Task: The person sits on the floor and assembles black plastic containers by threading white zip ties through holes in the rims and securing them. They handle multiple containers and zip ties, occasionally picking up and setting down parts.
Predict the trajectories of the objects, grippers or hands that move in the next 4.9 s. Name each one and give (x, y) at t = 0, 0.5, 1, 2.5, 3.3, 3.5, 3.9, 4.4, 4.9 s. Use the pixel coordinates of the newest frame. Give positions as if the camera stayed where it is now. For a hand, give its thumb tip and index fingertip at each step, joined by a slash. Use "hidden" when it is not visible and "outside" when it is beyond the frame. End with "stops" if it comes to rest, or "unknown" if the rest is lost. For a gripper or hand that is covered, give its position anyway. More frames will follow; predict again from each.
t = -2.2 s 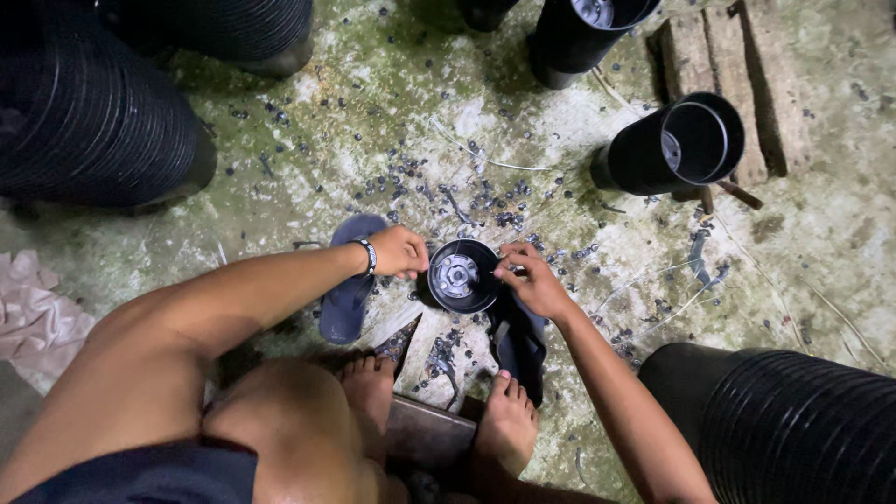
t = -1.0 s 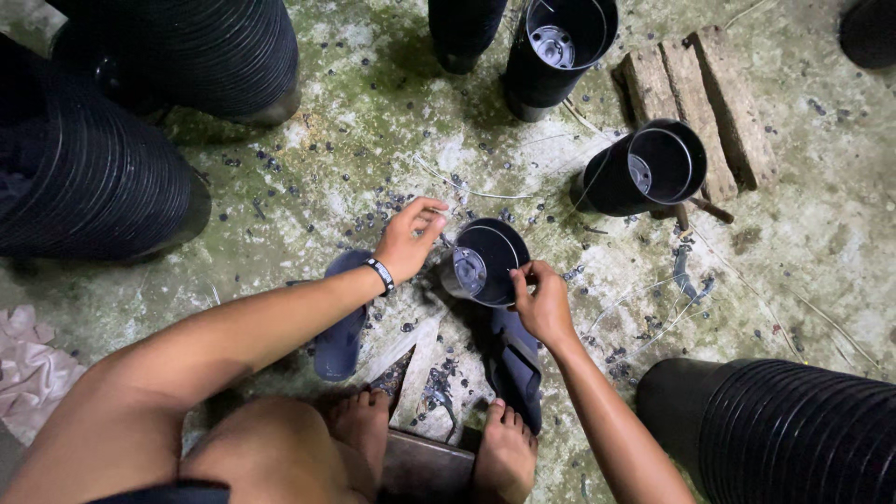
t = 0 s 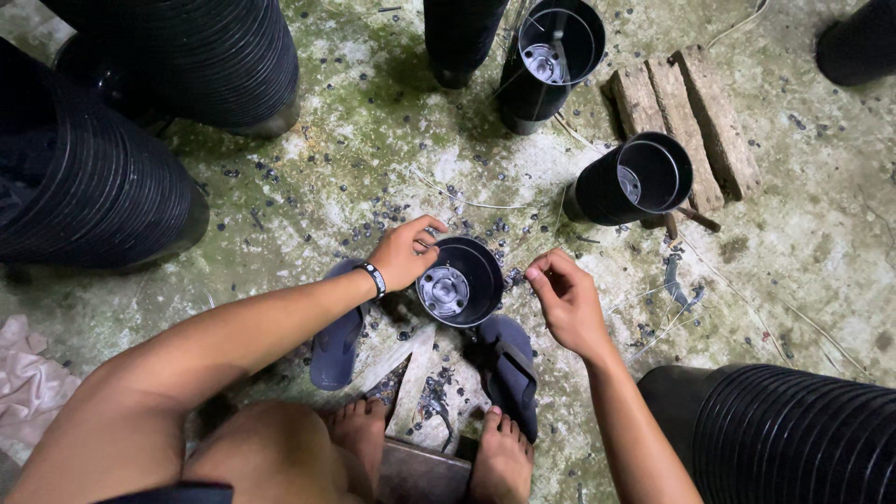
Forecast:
small black plastic pot: (459, 281) (463, 271) (470, 280) (469, 269) (478, 265) stops
white wire pot hanger: (539, 140) (549, 142) (547, 150) hidden (519, 164) (510, 157) (525, 162) (544, 169) (563, 176)
left hand: (435, 252)/(442, 230) (436, 240)/(441, 231) (451, 244)/(460, 234) (447, 234)/(452, 226) (449, 230)/(455, 223) (449, 229)/(454, 222) (453, 230)/(455, 221) (458, 226)/(457, 215) (463, 234)/(461, 225)
right hand: (530, 272)/(531, 279) (533, 278)/(532, 287) (536, 278)/(531, 287) (525, 279)/(521, 283) (539, 275)/(540, 275) (540, 274)/(539, 275) (533, 274)/(527, 274) (535, 271)/(532, 261) (527, 274)/(535, 264)

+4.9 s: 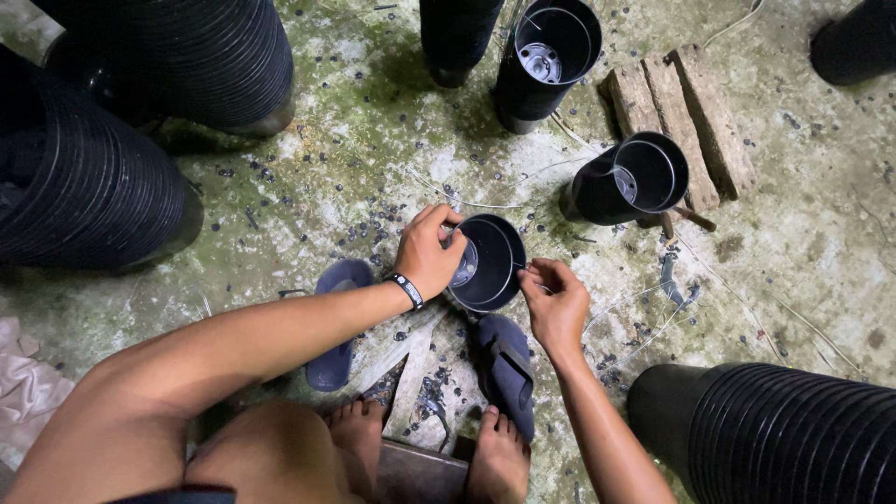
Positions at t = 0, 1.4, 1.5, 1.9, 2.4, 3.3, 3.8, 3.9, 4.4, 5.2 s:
small black plastic pot: (482, 263) (494, 300) (493, 307) (469, 326) (464, 318) (465, 317) (466, 319) (465, 321) (467, 320) (483, 302)
white wire pot hanger: (560, 175) (554, 184) (553, 186) hidden hidden hidden hidden hidden hidden (515, 355)
left hand: (460, 233)/(457, 224) (408, 190)/(417, 197) (406, 178)/(418, 188) (476, 271)/(485, 237) (481, 280)/(490, 277) (466, 281)/(469, 284) (468, 278)/(467, 282) (467, 278)/(467, 282) (465, 281)/(467, 287) (470, 311)/(471, 309)
right hand: (524, 273)/(532, 263) (536, 278)/(541, 266) (532, 282)/(536, 268) (500, 302)/(502, 289) (492, 305)/(497, 296) (489, 301)/(494, 297) (484, 304)/(491, 288) (483, 305)/(489, 291) (483, 300)/(490, 296) (509, 284)/(516, 278)

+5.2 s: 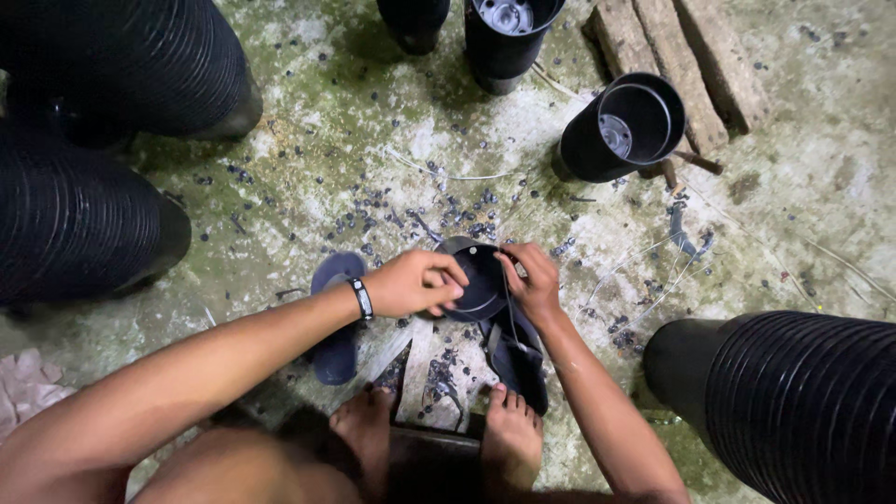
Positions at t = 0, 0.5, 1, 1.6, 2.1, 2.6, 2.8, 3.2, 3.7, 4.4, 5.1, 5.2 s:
small black plastic pot: (472, 280) (474, 292) (478, 300) (478, 300) (478, 298) (478, 302) (475, 308) (472, 313) stops
white wire pot hanger: (512, 329) (558, 365) (625, 417) (674, 370) (684, 324) (662, 320) (637, 320) (590, 321) (628, 312) (640, 372) (664, 378) (663, 391)
left hand: (456, 291)/(459, 288) (476, 254)/(497, 236) (461, 251)/(492, 244) (465, 245)/(485, 235) (467, 245)/(486, 235) (469, 253)/(485, 241) (483, 255)/(484, 240) (487, 256)/(485, 246) (489, 266)/(484, 245) (485, 254)/(483, 243) stops

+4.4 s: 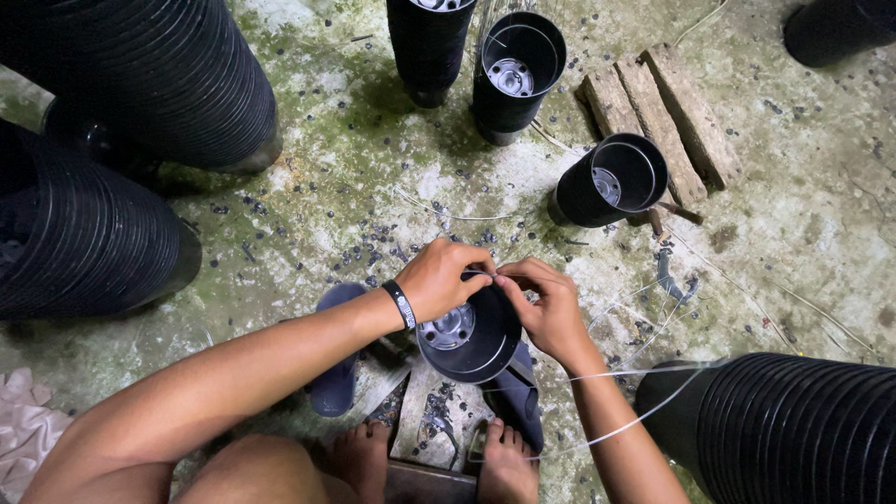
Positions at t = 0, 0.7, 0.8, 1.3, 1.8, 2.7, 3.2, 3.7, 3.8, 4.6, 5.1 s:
white wire pot hanger: (630, 392) (652, 396) (652, 408) (643, 416) (634, 425) (677, 417) (680, 413) (672, 429) (683, 427) (699, 370) (698, 376)
left hand: (489, 280)/(487, 270) (490, 283)/(488, 275) (491, 281)/(489, 275) (498, 286)/(497, 279) (500, 297)/(498, 288) (497, 276)/(494, 269) (497, 277)/(504, 262) (501, 276)/(501, 266) (502, 275)/(500, 266) (496, 277)/(491, 263) (498, 278)/(490, 266)
right hand: (502, 281)/(501, 277) (508, 285)/(512, 278) (507, 287)/(511, 280) (512, 287)/(513, 278) (512, 279)/(517, 288) (505, 286)/(512, 276) (507, 281)/(510, 276) (512, 280)/(514, 274) (513, 281)/(516, 276) (509, 281)/(512, 276) (506, 281)/(505, 271)

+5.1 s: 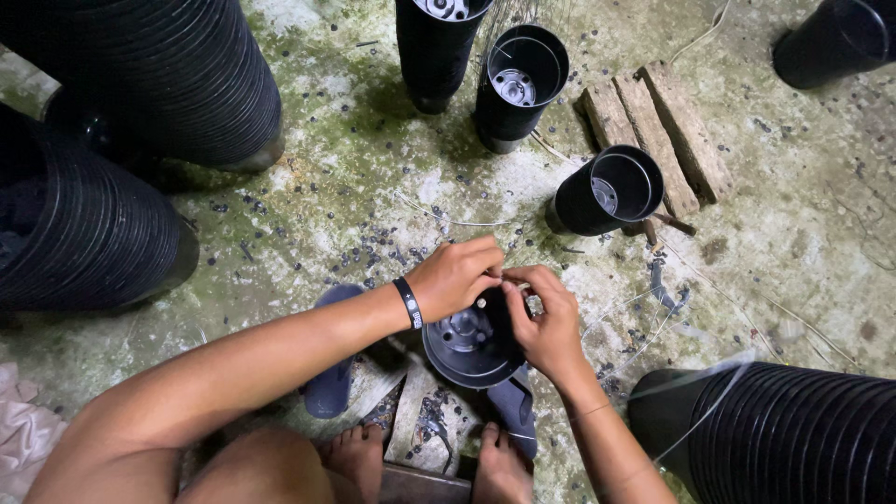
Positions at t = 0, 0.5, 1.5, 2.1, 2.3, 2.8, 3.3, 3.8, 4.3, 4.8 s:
small black plastic pot: (475, 332) (473, 330) (479, 320) (489, 327) (490, 327) (491, 325) (493, 326) (511, 321) (515, 317) (483, 289)
white wire pot hanger: (693, 381) (673, 407) (687, 390) (681, 399) (681, 391) (693, 367) (694, 353) (700, 363) (702, 357) (594, 241)
left hand: (499, 283)/(492, 272) (500, 285)/(493, 272) (501, 294)/(511, 284) (489, 286)/(504, 270) (485, 282)/(502, 275) (481, 277)/(499, 269) (480, 278)/(495, 275) (499, 303)/(509, 274) (468, 342)/(483, 341) (461, 322)/(466, 315)
right hand: (507, 286)/(507, 276) (507, 289)/(507, 284) (519, 277)/(516, 274) (525, 283)/(521, 280) (521, 284)/(520, 279) (510, 283)/(513, 276) (511, 279)/(516, 273) (528, 276)/(530, 271) (530, 276)/(531, 275) (620, 269)/(588, 275)

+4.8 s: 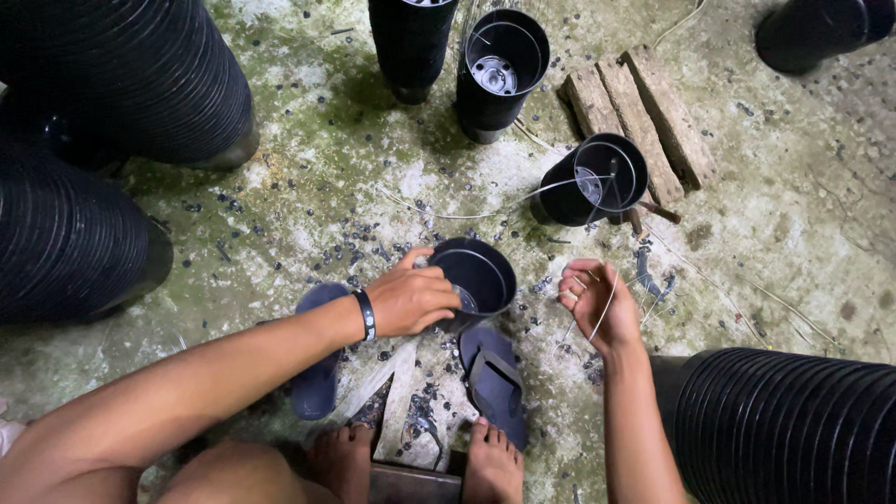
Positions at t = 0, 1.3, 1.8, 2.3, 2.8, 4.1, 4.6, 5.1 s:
small black plastic pot: (469, 283) (453, 262) (467, 283) (455, 296) (461, 302) (473, 287) (474, 285) (467, 294)
white wire pot hanger: (581, 231) (539, 186) (545, 208) (530, 203) (528, 207) (532, 206) (532, 207) (492, 203)
left hand: (448, 317)/(452, 309) (439, 301)/(444, 296) (454, 323)/(468, 317) (460, 327)/(483, 301) (462, 311)/(467, 286) (467, 321)/(475, 301) (457, 319)/(456, 293) (467, 312)/(462, 294)
right hand: (607, 259)/(575, 266) (545, 281)/(529, 289) (504, 282)/(488, 279) (499, 286)/(480, 282) (520, 282)/(510, 295) (505, 307)/(506, 314) (510, 304)/(511, 311) (521, 294)/(520, 304)

